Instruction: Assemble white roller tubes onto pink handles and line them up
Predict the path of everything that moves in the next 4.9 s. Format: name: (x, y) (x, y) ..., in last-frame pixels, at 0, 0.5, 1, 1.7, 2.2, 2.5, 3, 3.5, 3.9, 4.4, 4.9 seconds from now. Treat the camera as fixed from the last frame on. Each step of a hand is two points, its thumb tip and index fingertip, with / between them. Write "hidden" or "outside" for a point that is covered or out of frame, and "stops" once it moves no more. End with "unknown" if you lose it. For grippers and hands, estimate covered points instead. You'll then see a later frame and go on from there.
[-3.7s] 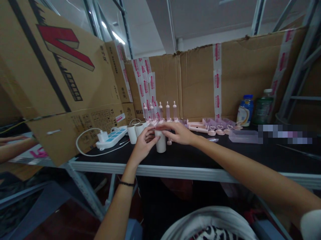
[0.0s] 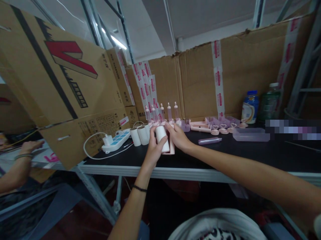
white roller tube: (162, 139) (163, 140) (163, 140) (166, 135) (167, 135) (166, 134) (157, 137) (149, 136) (148, 136) (151, 136) (154, 137)
pink roller frame: (171, 143) (172, 144) (171, 144) (172, 134) (173, 135) (173, 134) (165, 136) (155, 133) (155, 133) (157, 133) (162, 134)
translucent purple handle: (210, 141) (210, 141) (210, 141) (210, 141) (210, 141) (210, 141) (210, 141) (209, 140) (207, 137) (182, 118) (174, 130)
left hand: (167, 136)/(159, 127) (169, 137)/(161, 128) (170, 139)/(163, 129) (171, 139)/(162, 131) (172, 141)/(164, 134) (169, 138)/(163, 128) (166, 135)/(161, 125) (154, 129)/(156, 131) (153, 128)/(157, 131) (155, 130)/(158, 132) (161, 132)/(161, 132)
right hand: (166, 124)/(164, 128) (167, 123)/(165, 129) (166, 124)/(164, 131) (175, 119)/(172, 124) (175, 120)/(170, 124) (174, 120)/(167, 122) (168, 117)/(160, 113) (199, 137)/(200, 134) (194, 134)/(197, 131) (187, 113)/(193, 114) (179, 124)/(187, 124)

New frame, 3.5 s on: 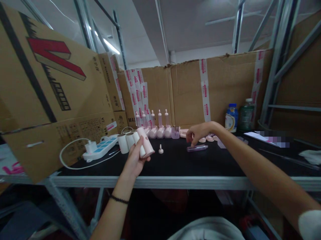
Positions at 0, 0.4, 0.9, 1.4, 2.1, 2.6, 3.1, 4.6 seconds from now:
white roller tube: (139, 144) (138, 144) (141, 143) (145, 144) (147, 146) (146, 147) (148, 146) (142, 153)
pink roller frame: (145, 141) (145, 142) (147, 142) (152, 143) (154, 145) (153, 146) (156, 146) (136, 148)
translucent purple handle: (197, 148) (196, 145) (173, 127) (165, 138) (166, 140) (166, 141) (167, 142) (126, 136)
left hand: (145, 136)/(147, 139) (144, 136)/(147, 139) (146, 138)/(149, 139) (152, 140)/(151, 139) (155, 141)/(153, 139) (155, 141)/(153, 141) (161, 146)/(155, 139) (130, 137)/(136, 139)
right hand: (188, 145)/(190, 143) (184, 142)/(187, 139) (178, 122)/(183, 123) (170, 133)/(177, 133) (169, 140)/(176, 136) (167, 142)/(175, 138) (171, 135)/(179, 143) (177, 134)/(176, 134)

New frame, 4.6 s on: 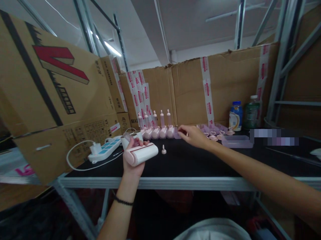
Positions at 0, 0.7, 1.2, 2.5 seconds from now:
white roller tube: (145, 154) (151, 155) (130, 153) (130, 163)
pink roller frame: (139, 149) (145, 157) (135, 146) (137, 152)
translucent purple handle: (128, 137) (132, 132) (158, 139) (165, 149)
pink heart-loop cap: (164, 150) (165, 152) (171, 132) (169, 147)
left hand: (132, 138)/(138, 141) (144, 138)/(144, 136) (160, 146)/(159, 140) (171, 152)/(167, 155)
right hand: (179, 134)/(178, 134) (167, 153)/(161, 149) (169, 132)/(173, 135) (170, 144)/(172, 150)

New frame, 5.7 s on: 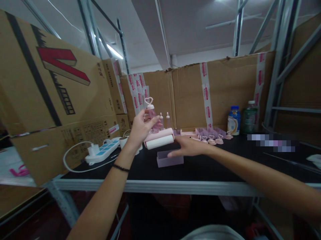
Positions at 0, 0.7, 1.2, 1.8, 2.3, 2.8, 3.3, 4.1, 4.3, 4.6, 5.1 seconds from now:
white roller tube: (160, 142) (170, 149) (171, 157) (173, 160) (181, 163) (175, 161) (160, 150) (173, 144) (177, 140) (179, 139) hidden
pink roller frame: (159, 135) (169, 142) (171, 149) (174, 152) (182, 156) (175, 154) (157, 148) (171, 141) (174, 137) (176, 135) (177, 133)
translucent purple handle: (152, 118) (166, 126) (169, 133) (170, 137) (179, 141) (170, 139) (154, 135) (169, 130) (173, 128) (175, 126) (176, 125)
pink heart-loop cap: (149, 103) (165, 113) (168, 121) (169, 125) (176, 127) (169, 125) (152, 124) (169, 119) (173, 118) (175, 117) (176, 115)
translucent purple cover: hidden (171, 160) (171, 160) (174, 162) (181, 165) (175, 163) (161, 153) (174, 147) hidden hidden hidden
translucent purple cover: hidden hidden (178, 135) (178, 135) (178, 135) (178, 135) (177, 135) (182, 136) stops
left hand: (162, 117)/(155, 115) (174, 127)/(168, 121) (177, 134)/(171, 131) (177, 139)/(173, 134) (180, 153)/(179, 139) (173, 160)/(172, 152) (159, 156)/(156, 147) (178, 150)/(170, 144) (182, 147)/(174, 141) (185, 145)/(176, 140) (187, 142)/(177, 138)

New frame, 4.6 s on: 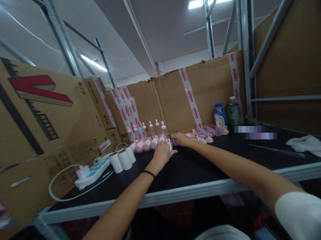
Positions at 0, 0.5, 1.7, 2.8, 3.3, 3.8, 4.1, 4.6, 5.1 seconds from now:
translucent purple handle: (165, 134) (166, 132) (167, 128) stops
translucent purple cover: (175, 141) (176, 141) (178, 140) (177, 142) (176, 148) (185, 163) (184, 162) (171, 155) (161, 152)
left hand: (177, 151)/(168, 147) (179, 147)/(169, 145) (172, 135)/(165, 128) (173, 134)/(165, 128) (172, 134)/(164, 129) (172, 134)/(164, 128) (167, 132)/(161, 121) (123, 156)/(122, 154) (122, 150)/(119, 152)
right hand: (176, 142)/(172, 141) (177, 142)/(173, 140) (178, 140)/(174, 139) (179, 142)/(175, 142) (182, 148)/(179, 149) (198, 168)/(192, 165) (197, 168)/(189, 164) (177, 162)/(173, 159) (164, 154)/(161, 156)

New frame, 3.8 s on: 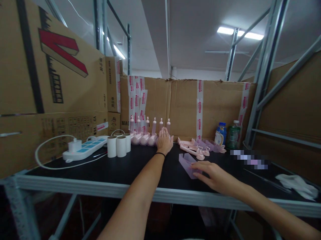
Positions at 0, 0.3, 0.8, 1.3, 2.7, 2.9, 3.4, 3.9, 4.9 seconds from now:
translucent purple cover: (189, 165) (188, 164) (174, 155) (161, 150) stops
white roller tube: (112, 147) (112, 147) (114, 147) (114, 145) (135, 152) (135, 152) (136, 152) (136, 152) (138, 155)
pink heart-loop cap: hidden hidden hidden hidden hidden hidden (201, 140) (172, 149) (149, 162)
left hand: (173, 136)/(167, 128) (171, 132)/(169, 120) (123, 141)/(121, 140) (124, 135)/(120, 137) (142, 154)/(137, 147) (140, 154)/(135, 144) (141, 154)/(135, 139) (142, 156)/(138, 148) (141, 159)/(139, 152)
right hand: (194, 174)/(188, 170) (193, 174)/(186, 169) (174, 163)/(170, 160) (162, 153)/(158, 153) (202, 151)/(205, 148) (202, 153)/(205, 150) (200, 148)/(203, 146) (174, 147)/(176, 148) (150, 158)/(152, 155)

